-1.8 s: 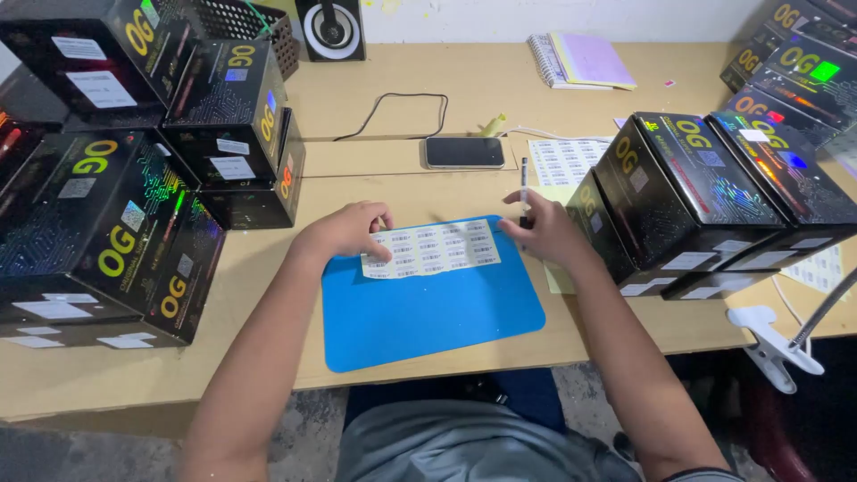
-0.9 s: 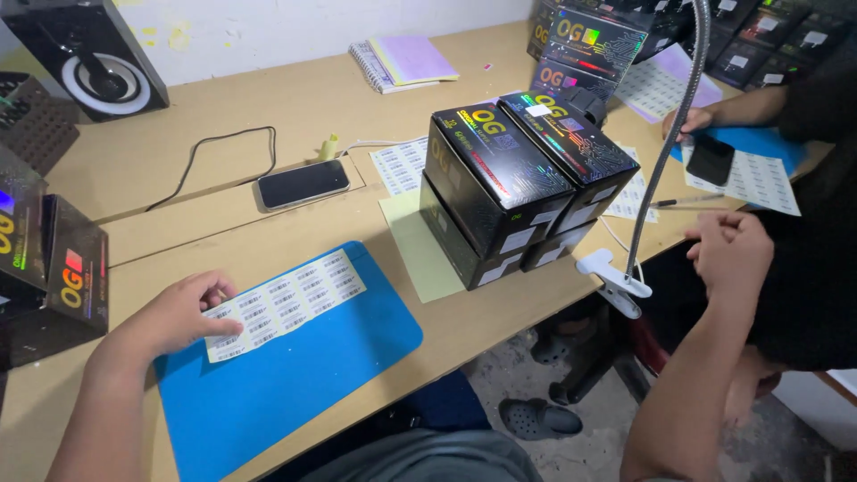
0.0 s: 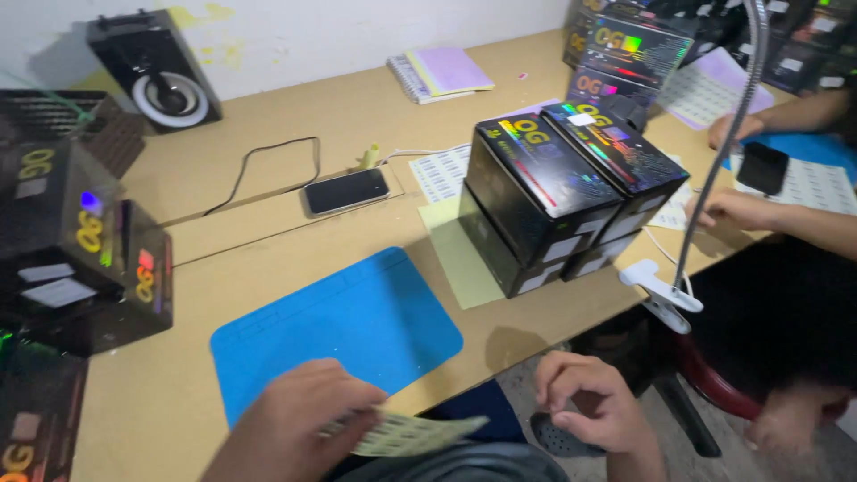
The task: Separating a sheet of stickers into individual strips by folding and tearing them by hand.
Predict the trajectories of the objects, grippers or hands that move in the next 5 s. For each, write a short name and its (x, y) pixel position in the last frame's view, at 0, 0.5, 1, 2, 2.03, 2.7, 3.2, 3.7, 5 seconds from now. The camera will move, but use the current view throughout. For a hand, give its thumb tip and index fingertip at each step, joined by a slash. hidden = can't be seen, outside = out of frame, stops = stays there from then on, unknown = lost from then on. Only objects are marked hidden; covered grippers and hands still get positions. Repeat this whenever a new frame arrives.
barcode sticker sheet: (408, 432) (476, 448) (465, 437) (456, 440) stops
left hand: (381, 413)/(382, 407) (468, 436)/(454, 438) (453, 431)/(458, 421) (454, 427)/(448, 426) (454, 426)/(447, 427) (444, 414)/(442, 418) (445, 420)/(448, 417) (445, 417)/(445, 421) (444, 426)/(447, 405)
right hand: (552, 414)/(556, 414) (457, 440)/(469, 433) (479, 409)/(478, 404) (463, 411)/(458, 407) (463, 411)/(458, 408) (455, 407)/(459, 388) (461, 403)/(466, 392) (460, 408)/(464, 396) (466, 393)/(465, 379)

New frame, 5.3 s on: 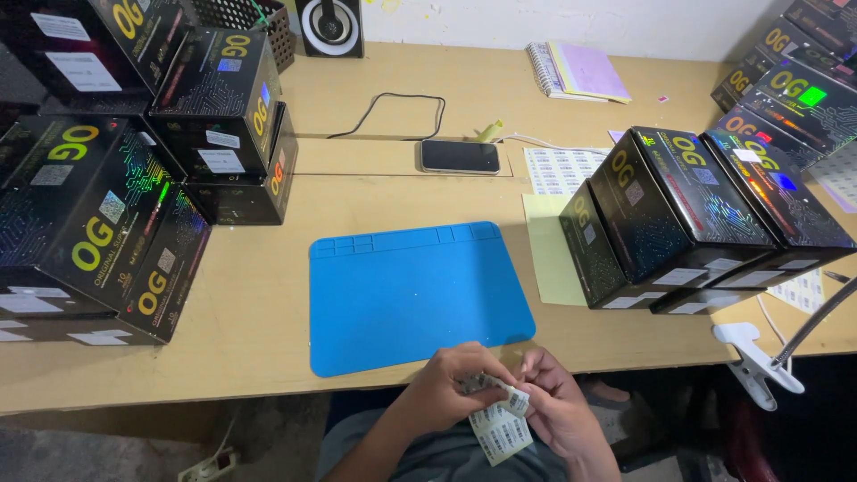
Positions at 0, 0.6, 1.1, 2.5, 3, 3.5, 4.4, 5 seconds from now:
barcode sticker sheet: (499, 419) (502, 422) (512, 426) (516, 427) (513, 420) (513, 419) (510, 413) (559, 423)
left hand: (509, 393)/(514, 386) (510, 383)/(507, 378) (512, 380)/(512, 381) (514, 381)/(511, 385) (511, 382)/(514, 373) (504, 373)/(513, 354) (500, 368)/(505, 356) (546, 400)/(537, 369)
right hand: (522, 383)/(525, 375) (515, 394)/(503, 371) (520, 385)/(512, 376) (520, 383)/(515, 371) (524, 378)/(528, 395) (516, 376)/(513, 371) (520, 375)/(516, 374) (558, 393)/(573, 406)

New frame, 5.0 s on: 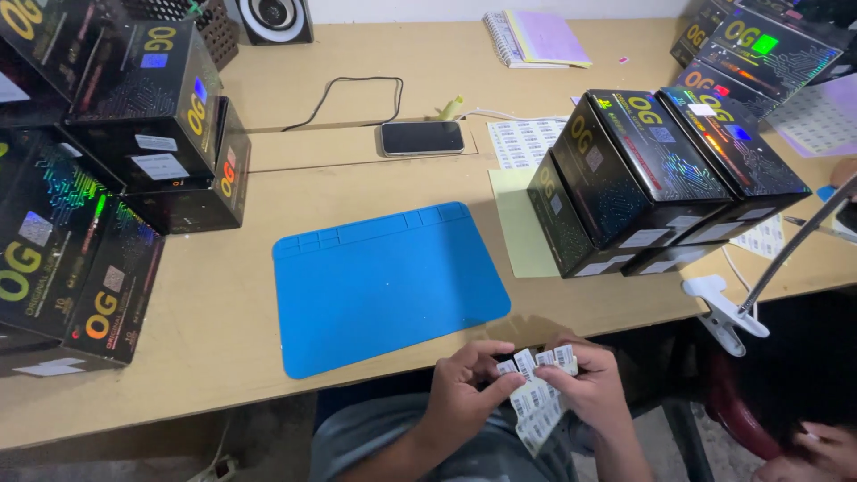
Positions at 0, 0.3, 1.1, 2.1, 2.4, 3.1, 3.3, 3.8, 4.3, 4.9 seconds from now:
barcode sticker sheet: (537, 399) (556, 402) (580, 403) (571, 393) (570, 395) (566, 446) (537, 424) (475, 414) (460, 404) (435, 382)
left hand: (522, 378)/(511, 349) (540, 370)/(530, 323) (573, 369)/(560, 392) (567, 360)/(571, 358) (568, 363)/(560, 379) (569, 422)/(536, 427) (536, 424)/(485, 425) (462, 408)/(447, 425) (454, 410)/(432, 417) (421, 358)/(426, 351)
right hand: (535, 369)/(551, 380) (555, 375)/(573, 384) (581, 361)/(586, 367) (564, 384)/(565, 356) (555, 382)/(554, 346) (549, 389)/(544, 338) (554, 382)/(550, 338) (544, 379)/(538, 334) (476, 393)/(470, 375) (451, 348)/(452, 343)

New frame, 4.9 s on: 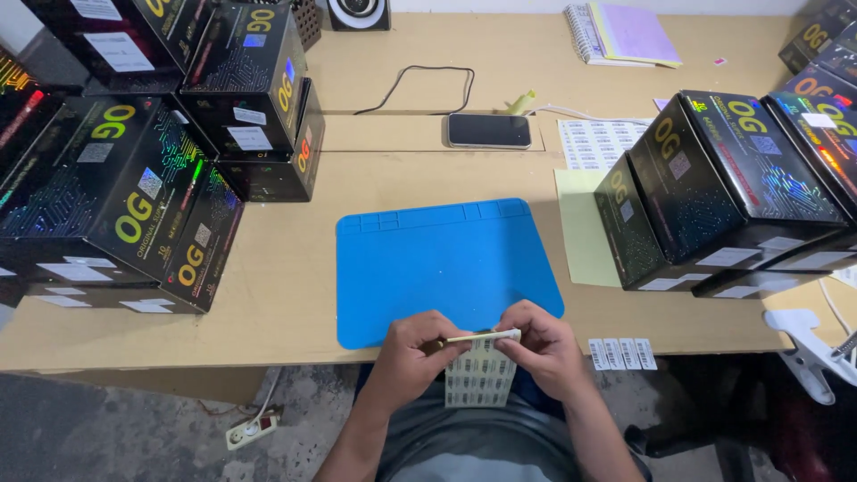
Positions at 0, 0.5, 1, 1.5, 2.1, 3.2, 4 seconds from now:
barcode sticker sheet: (479, 371) (483, 378) (482, 384) (484, 381) (486, 380) (557, 399) (560, 395)
left hand: (469, 345)/(475, 339) (471, 346)/(475, 330) (469, 341)/(469, 349) (474, 346)/(473, 348) (473, 343)/(433, 364) (546, 382)/(547, 406) (554, 376)/(553, 398)
right hand: (499, 340)/(500, 335) (503, 341)/(504, 342) (501, 339)/(513, 355) (495, 341)/(504, 352) (500, 338)/(508, 358) (585, 387)/(578, 396) (572, 403)/(568, 374)

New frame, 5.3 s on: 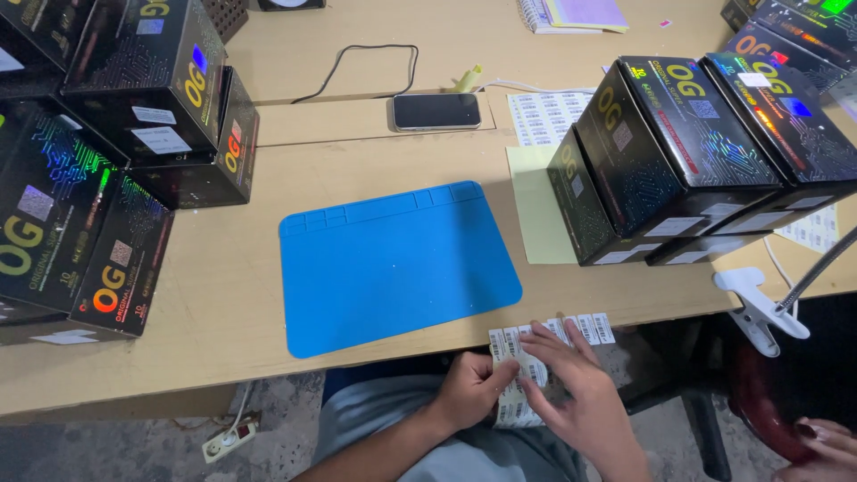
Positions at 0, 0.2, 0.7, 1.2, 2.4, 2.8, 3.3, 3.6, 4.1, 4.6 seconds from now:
barcode sticker sheet: (517, 382) (514, 383) (504, 388) (522, 383) (524, 385) (532, 438) (477, 398) (451, 404) (380, 359) (379, 359)
left hand: (515, 364)/(505, 392) (515, 359)/(495, 404) (501, 376)/(503, 387) (511, 396)/(516, 364) (500, 366)/(499, 386) (502, 411)/(501, 423) (450, 376)/(466, 384) (436, 381)/(439, 338) (363, 317)/(365, 331) (365, 311)/(349, 351)
right hand: (523, 379)/(518, 345) (508, 387)/(505, 356) (481, 394)/(481, 341) (538, 368)/(539, 331) (547, 361)/(546, 316) (577, 356)/(580, 317) (483, 400)/(483, 370) (469, 369)/(475, 376) (392, 314)/(395, 323) (392, 321)/(402, 328)

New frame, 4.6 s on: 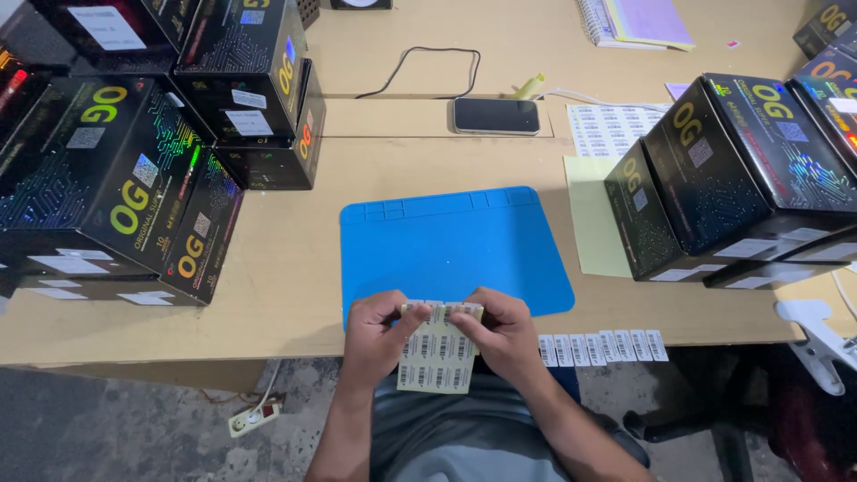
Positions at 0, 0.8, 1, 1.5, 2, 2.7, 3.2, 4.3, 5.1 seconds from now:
barcode sticker sheet: (437, 348) (441, 348) (439, 347) (444, 346) (467, 406) (504, 394) (509, 393) (504, 395) (496, 409)
left hand: (429, 300)/(409, 337) (432, 308)/(401, 339) (426, 305)/(405, 335) (430, 305)/(398, 344) (453, 374)/(422, 403) (490, 360)/(461, 391) (492, 359)/(460, 391) (491, 360)/(468, 392) (478, 373)/(455, 400)
right hand: (451, 313)/(458, 321) (471, 309)/(472, 327) (455, 319)/(459, 320) (466, 313)/(470, 334) (498, 400)/(489, 400) (532, 387)/(527, 398) (554, 388)/(558, 402) (513, 408)/(516, 376) (465, 402)/(467, 353)

